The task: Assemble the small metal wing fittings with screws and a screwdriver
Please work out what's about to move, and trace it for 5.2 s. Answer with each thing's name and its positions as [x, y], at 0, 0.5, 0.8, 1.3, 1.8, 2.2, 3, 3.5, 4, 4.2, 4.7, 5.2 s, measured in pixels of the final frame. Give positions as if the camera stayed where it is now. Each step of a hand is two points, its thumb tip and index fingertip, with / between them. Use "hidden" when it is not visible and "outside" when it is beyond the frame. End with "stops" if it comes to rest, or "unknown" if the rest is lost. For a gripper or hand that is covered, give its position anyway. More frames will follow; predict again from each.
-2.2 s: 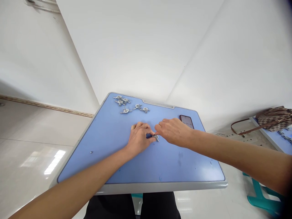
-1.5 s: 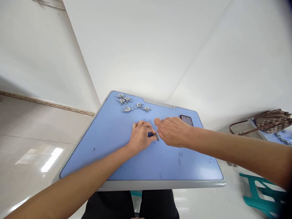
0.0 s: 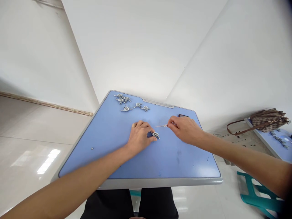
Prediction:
small metal wing fitting: [156, 135] [155, 135] [155, 133] [153, 133] [154, 133] [153, 132] [156, 134] [157, 135] [156, 137] [156, 138] [156, 143] [156, 140]
clear-handled screwdriver: [166, 125] [159, 126] [155, 127] [155, 128] [156, 128] [156, 128] [167, 130] [165, 129] [161, 129] [161, 130] [164, 132] [163, 129]
left hand: [156, 138]/[155, 134] [152, 134]/[152, 134] [150, 132]/[151, 135] [147, 131]/[151, 132] [151, 133]/[150, 135] [151, 135]/[151, 133] [150, 135]/[154, 131] [158, 136]/[156, 134] [157, 138]/[157, 135] [157, 139]/[156, 138] [155, 143]/[156, 142] [156, 141]/[154, 139]
right hand: [170, 124]/[168, 127] [159, 134]/[156, 127] [156, 135]/[153, 130] [156, 133]/[152, 130] [156, 134]/[153, 130] [157, 134]/[152, 131] [166, 135]/[162, 130] [163, 132]/[158, 128] [162, 135]/[157, 132] [161, 137]/[157, 135] [161, 139]/[160, 133] [155, 128]/[152, 127]

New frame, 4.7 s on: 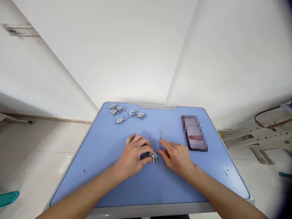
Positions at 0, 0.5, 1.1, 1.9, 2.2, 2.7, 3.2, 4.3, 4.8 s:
small metal wing fitting: [154, 156] [153, 153] [151, 153] [150, 146] [149, 145] [148, 145] [148, 146] [147, 146] [150, 146]
clear-handled screwdriver: [163, 142] [161, 139] [160, 135] stops
tiny screw: [151, 137] [151, 138] [150, 151] hidden hidden hidden hidden hidden hidden
left hand: [152, 157]/[153, 155] [153, 154]/[150, 152] [150, 150]/[150, 151] [150, 145]/[153, 142] [152, 149]/[154, 141] [151, 146]/[151, 145] [149, 141]/[154, 143] [152, 149]/[153, 143] [152, 148]/[157, 144]
right hand: [160, 150]/[159, 142] [152, 137]/[150, 136] [152, 150]/[150, 154] [151, 141]/[150, 142] [152, 140]/[151, 140] [152, 144]/[148, 145] [151, 142]/[150, 144] [152, 146]/[150, 147] [153, 143]/[151, 144]

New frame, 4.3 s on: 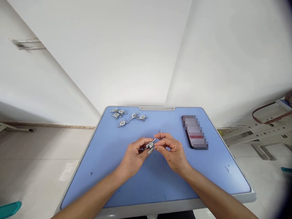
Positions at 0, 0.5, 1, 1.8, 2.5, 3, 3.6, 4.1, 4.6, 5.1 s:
small metal wing fitting: [151, 146] [154, 146] [150, 147] [150, 148] [151, 147] [153, 148] [152, 145] [145, 138] stops
left hand: [155, 148]/[156, 143] [156, 148]/[160, 144] [155, 149]/[152, 145] [152, 144]/[150, 144] [154, 147]/[154, 143] [155, 148]/[155, 146] [153, 142]/[153, 142] [147, 137]/[147, 134] [145, 137]/[145, 133] [142, 138]/[145, 135]
right hand: [155, 146]/[154, 147] [156, 142]/[154, 144] [156, 145]/[154, 147] [152, 152]/[150, 144] [154, 149]/[153, 145] [155, 152]/[157, 153] [153, 149]/[155, 151] [160, 151]/[150, 150] [161, 160]/[143, 156] [160, 152]/[152, 142]

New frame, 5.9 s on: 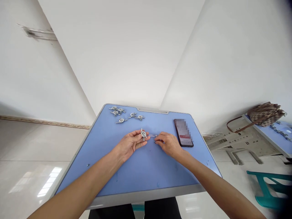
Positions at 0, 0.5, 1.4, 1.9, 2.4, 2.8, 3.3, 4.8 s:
small metal wing fitting: [143, 134] [147, 138] [147, 139] [146, 140] [140, 135] [143, 137] [146, 141] [150, 143]
tiny screw: hidden hidden hidden hidden hidden [166, 158] [164, 156] [152, 144]
left hand: [143, 135]/[145, 133] [149, 138]/[149, 135] [148, 143]/[154, 138] [148, 140]/[150, 136] [140, 135]/[142, 133] [143, 138]/[146, 135] [146, 141]/[148, 138] [153, 144]/[155, 142]
right hand: [156, 141]/[153, 142] [155, 136]/[153, 138] [148, 140]/[150, 141] [156, 130]/[156, 136] [161, 168]/[157, 151] [168, 166]/[166, 147] [167, 157]/[163, 158] [154, 141]/[153, 144]

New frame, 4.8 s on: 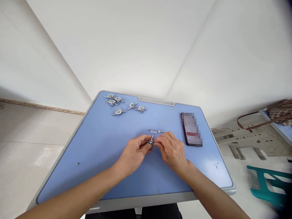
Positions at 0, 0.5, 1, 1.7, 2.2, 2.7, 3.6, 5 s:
clear-handled screwdriver: [158, 131] [158, 131] [158, 131] [158, 131] [159, 131] [161, 129] [163, 145] [160, 147]
left hand: [155, 144]/[158, 141] [152, 145]/[159, 140] [152, 146]/[157, 143] [153, 149]/[160, 141] [150, 142]/[153, 140] [149, 142]/[152, 139] [155, 142]/[153, 140] [150, 144]/[153, 139]
right hand: [157, 141]/[155, 144] [155, 142]/[155, 146] [156, 144]/[157, 146] [159, 146]/[158, 148] [163, 130]/[162, 131] [162, 131]/[161, 131] [167, 151]/[159, 146] [159, 148]/[158, 153]

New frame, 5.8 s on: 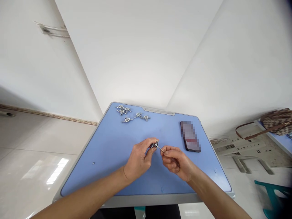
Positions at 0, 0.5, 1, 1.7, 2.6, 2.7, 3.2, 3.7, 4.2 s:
clear-handled screwdriver: [165, 153] [161, 150] [163, 150] [161, 148] [170, 147] [170, 146] [168, 139] [168, 140] [168, 144]
left hand: [154, 148]/[159, 143] [152, 147]/[156, 143] [157, 144]/[155, 144] [152, 144]/[156, 141] [154, 138]/[155, 139] [154, 140]/[156, 139] [152, 138]/[155, 140] [156, 140]/[155, 139] [158, 143]/[155, 141]
right hand: [163, 153]/[164, 155] [159, 148]/[158, 156] [160, 153]/[160, 150] [158, 146]/[159, 155] [171, 154]/[161, 145] [174, 153]/[161, 142] [168, 138]/[166, 141] [169, 140]/[165, 141] [169, 147]/[164, 145]

